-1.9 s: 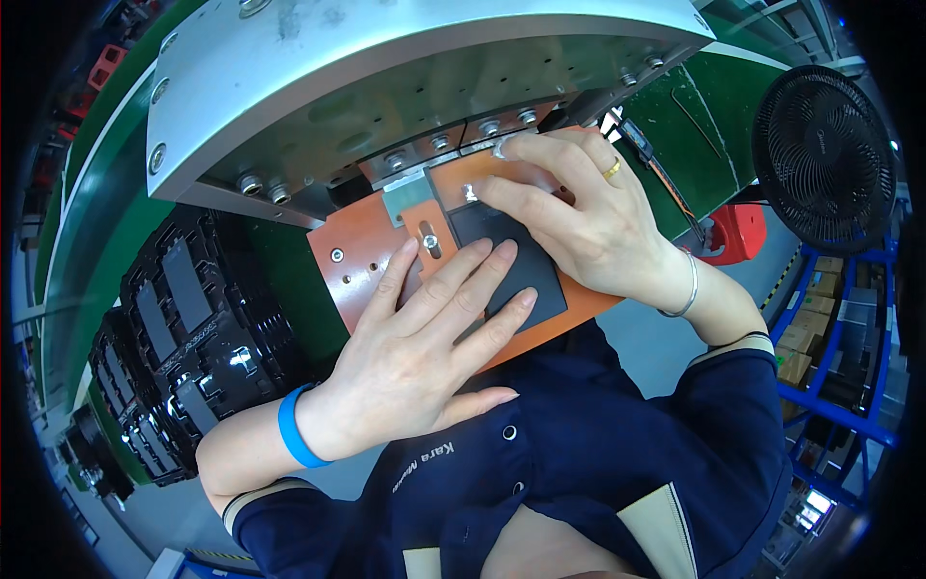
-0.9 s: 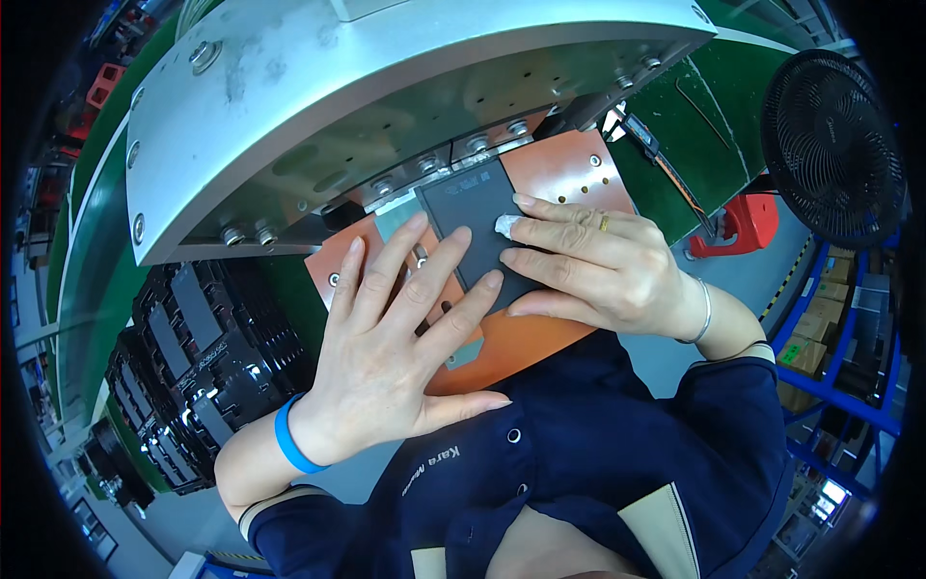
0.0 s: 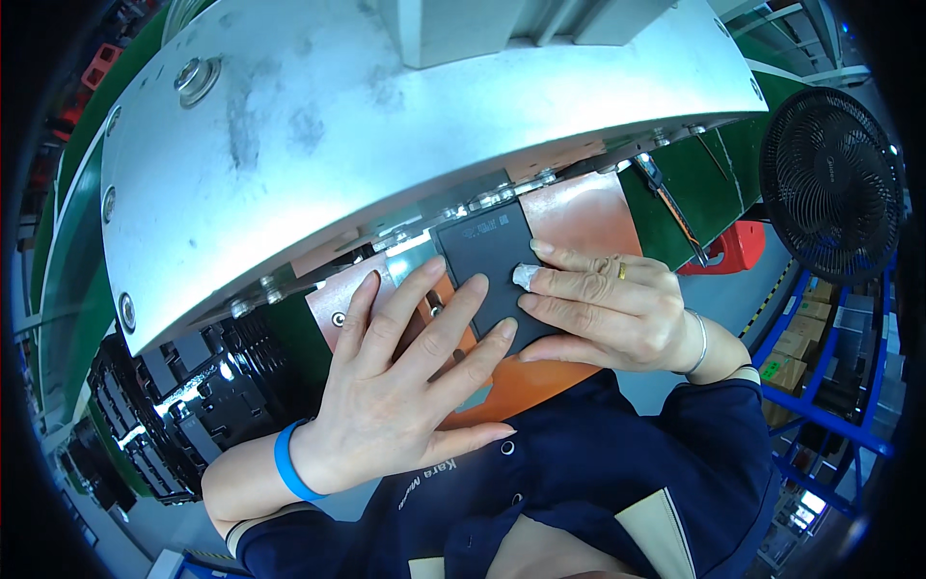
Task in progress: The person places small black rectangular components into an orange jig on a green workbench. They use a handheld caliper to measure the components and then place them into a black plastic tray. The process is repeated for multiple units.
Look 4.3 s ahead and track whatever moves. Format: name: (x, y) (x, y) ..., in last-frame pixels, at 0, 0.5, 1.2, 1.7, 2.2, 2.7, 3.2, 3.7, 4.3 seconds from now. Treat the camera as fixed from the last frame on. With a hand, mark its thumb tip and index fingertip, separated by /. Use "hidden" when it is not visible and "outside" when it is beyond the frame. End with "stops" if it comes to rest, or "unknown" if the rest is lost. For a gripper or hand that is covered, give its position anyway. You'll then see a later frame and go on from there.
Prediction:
black rectangular battery cell: (492, 272) (494, 271) (525, 280) (532, 373) (516, 415) (512, 413) (506, 404) (497, 414) (400, 346)
digital caliper: (663, 195) (663, 195) (663, 195) (663, 195) (663, 195) (663, 195) (663, 195) (663, 195) (639, 165)
left hand: (504, 435)/(500, 335) (498, 427)/(502, 333) (489, 412)/(492, 372) (522, 393)/(511, 332) (501, 411)/(501, 374) (504, 411)/(504, 368) (504, 408)/(500, 368) (341, 433)/(474, 385) (430, 328)/(443, 289)
right hand: (535, 348)/(539, 299) (536, 351)/(530, 303) (556, 276)/(562, 198) (581, 379)/(552, 274) (608, 346)/(579, 342) (569, 377)/(553, 355) (577, 362)/(550, 327) (599, 415)/(602, 424) (658, 200)/(664, 176)

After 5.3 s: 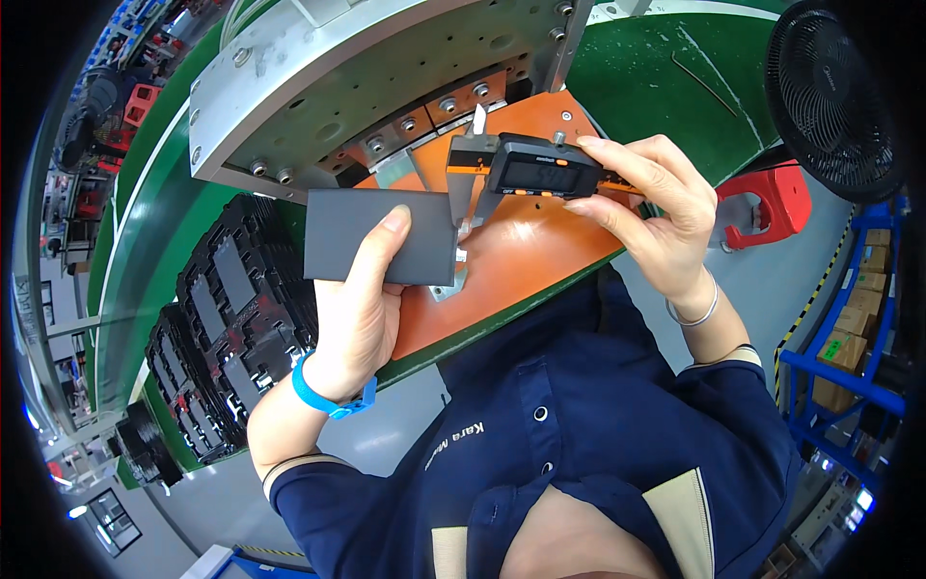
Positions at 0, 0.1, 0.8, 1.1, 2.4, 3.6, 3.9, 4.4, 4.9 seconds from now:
black rectangular battery cell: (379, 237) (379, 236) (377, 234) (376, 233) (229, 356) (248, 377) (248, 377) (195, 400) (190, 430)
digital caliper: (550, 169) (550, 169) (557, 171) (542, 195) (665, 98) (640, 97) (634, 95) (634, 92) (641, 98)
black plastic tray of cells: (246, 301) (246, 301) (246, 301) (246, 301) (246, 301) (246, 301) (253, 307) (207, 333) (191, 378)
left hand: (392, 210)/(415, 199) (392, 210)/(415, 199) (393, 207)/(417, 197) (391, 205)/(399, 194) (235, 353)/(222, 339) (232, 385)/(214, 381) (232, 384)/(224, 388) (178, 410)/(171, 392) (178, 441)/(176, 434)
right hand: (574, 206)/(580, 139) (572, 206)/(579, 140) (576, 206)/(587, 141) (567, 224)/(575, 159) (674, 122)/(679, 98) (643, 110)/(650, 90) stops

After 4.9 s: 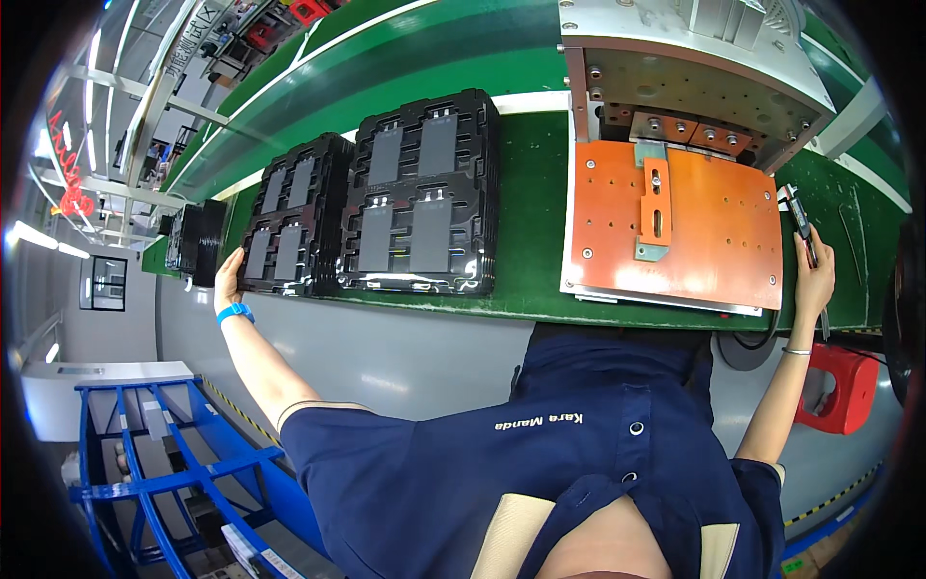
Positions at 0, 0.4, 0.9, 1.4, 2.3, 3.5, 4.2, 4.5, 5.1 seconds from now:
black rectangular battery cell: (385, 155) (385, 155) (385, 155) (393, 158) (388, 149) (686, 245) stops
black rectangular battery cell: (438, 145) (438, 145) (438, 145) (438, 145) (435, 147) (503, 118) stops
left hand: (239, 254)/(240, 249) (325, 217)/(299, 191) (329, 199)/(300, 175) (404, 137)/(371, 144) (389, 134)/(384, 143) (645, 326)/(686, 258) (644, 350)/(697, 282) (645, 347)/(696, 278) (643, 346)/(689, 281)
right hand: (800, 237)/(810, 224) (803, 237)/(813, 225) (799, 234)/(809, 223) (811, 222)/(829, 199) (441, 140)/(437, 138) (708, 218)/(702, 193) (712, 220)/(711, 202) (713, 210)/(706, 182) (704, 212)/(689, 181)

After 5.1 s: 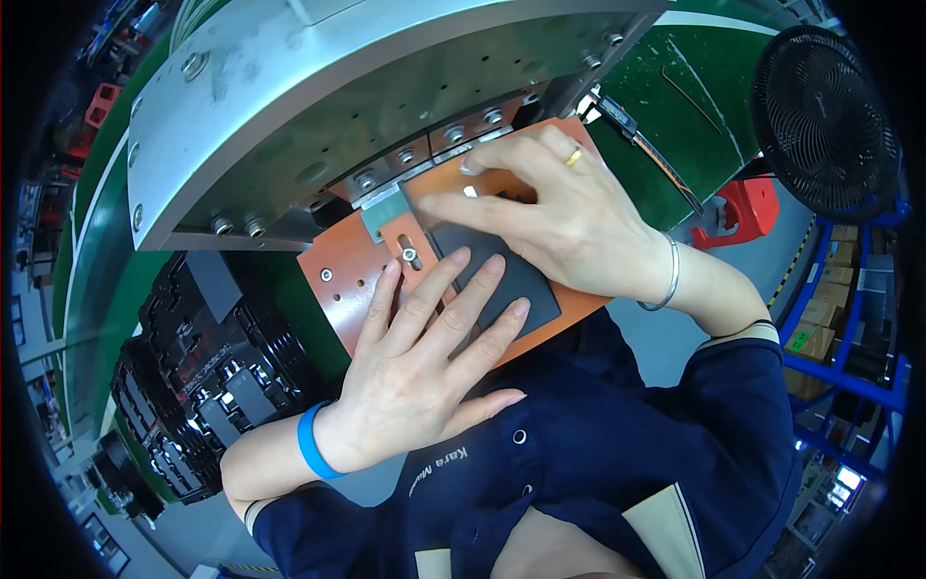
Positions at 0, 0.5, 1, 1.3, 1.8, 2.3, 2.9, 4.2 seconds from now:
black rectangular battery cell: (493, 271) (488, 262) (494, 274) (490, 264) (466, 221) (474, 225) stops
left hand: (510, 399)/(521, 313) (511, 399)/(516, 308) (513, 400)/(520, 312) (510, 402)/(510, 309) (505, 391)/(489, 275) (507, 390)/(495, 282) (507, 389)/(495, 289) (498, 376)/(492, 279)
right hand: (498, 221)/(456, 205) (537, 306)/(517, 252) (492, 231)/(452, 218) (541, 281)/(522, 237) (528, 295)/(507, 248) (526, 301)/(515, 255) (526, 303)/(516, 256) (567, 276)/(522, 171)

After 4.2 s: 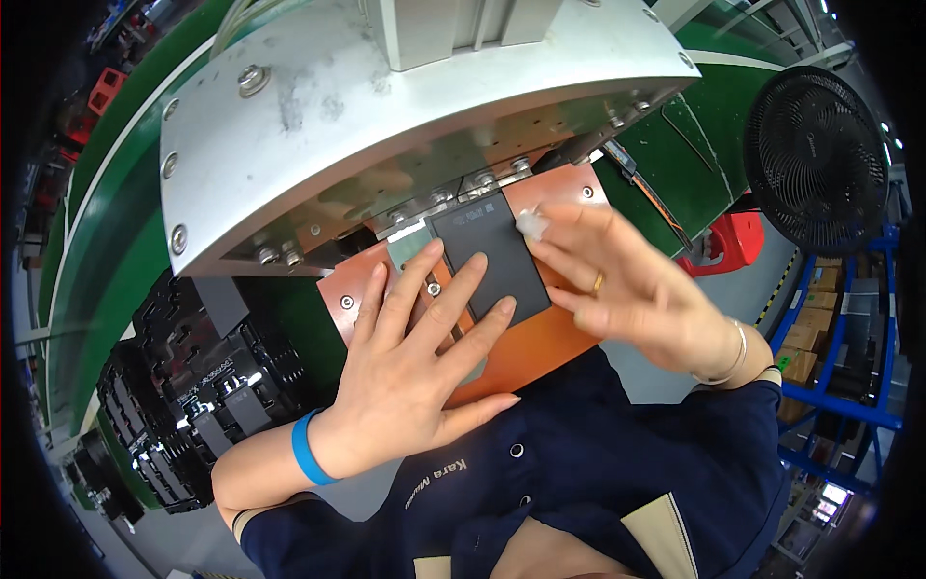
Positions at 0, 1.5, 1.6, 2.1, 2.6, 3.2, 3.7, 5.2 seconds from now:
black rectangular battery cell: (491, 258) (394, 303) stops
digital caliper: (641, 184) (630, 165) (645, 164) (588, 253) (576, 251) (576, 258) (580, 254) (576, 286)
left hand: (502, 403)/(502, 313) (436, 293)/(441, 267) (432, 297)/(436, 269) (434, 307)/(437, 267) (431, 310)/(438, 274) (424, 305)/(442, 276) (425, 305)/(445, 280) (428, 295)/(435, 272)
right hand: (579, 317)/(541, 217) (644, 185)/(651, 171) (655, 191)/(665, 167) (601, 279)/(626, 224) (589, 277)/(614, 224) (590, 280)/(620, 230) (593, 276)/(621, 228) (592, 295)/(621, 254)

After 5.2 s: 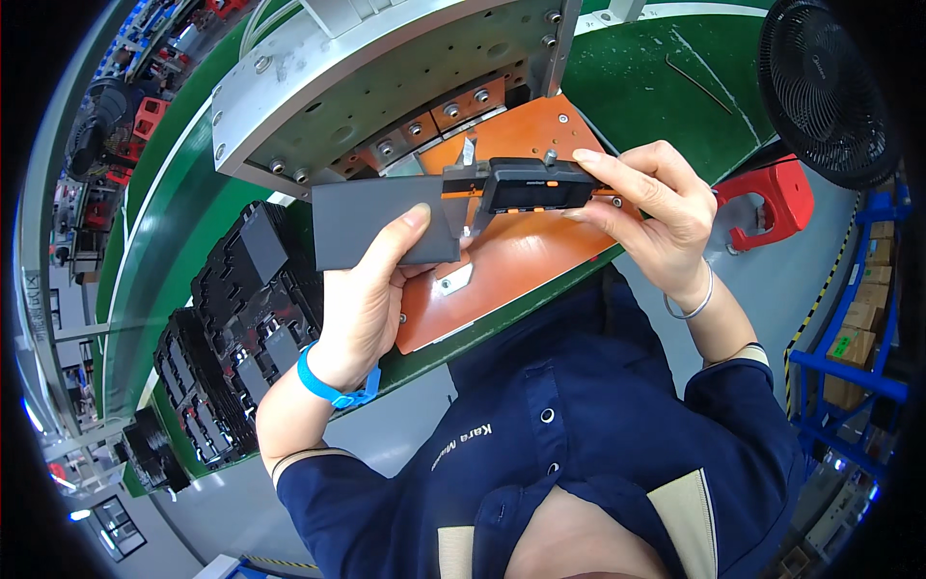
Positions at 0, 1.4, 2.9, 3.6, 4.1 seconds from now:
black rectangular battery cell: (385, 223) (380, 230) (501, 222) (497, 219) (495, 216)
digital caliper: (543, 187) (609, 116) (627, 98) stops
left hand: (413, 207)/(429, 198) (423, 233)/(423, 212) (526, 281)/(515, 234) stops
right hand: (576, 207)/(578, 149) (629, 155)/(642, 101) (504, 180)/(479, 163) (515, 173)/(500, 162) (508, 172)/(494, 157)

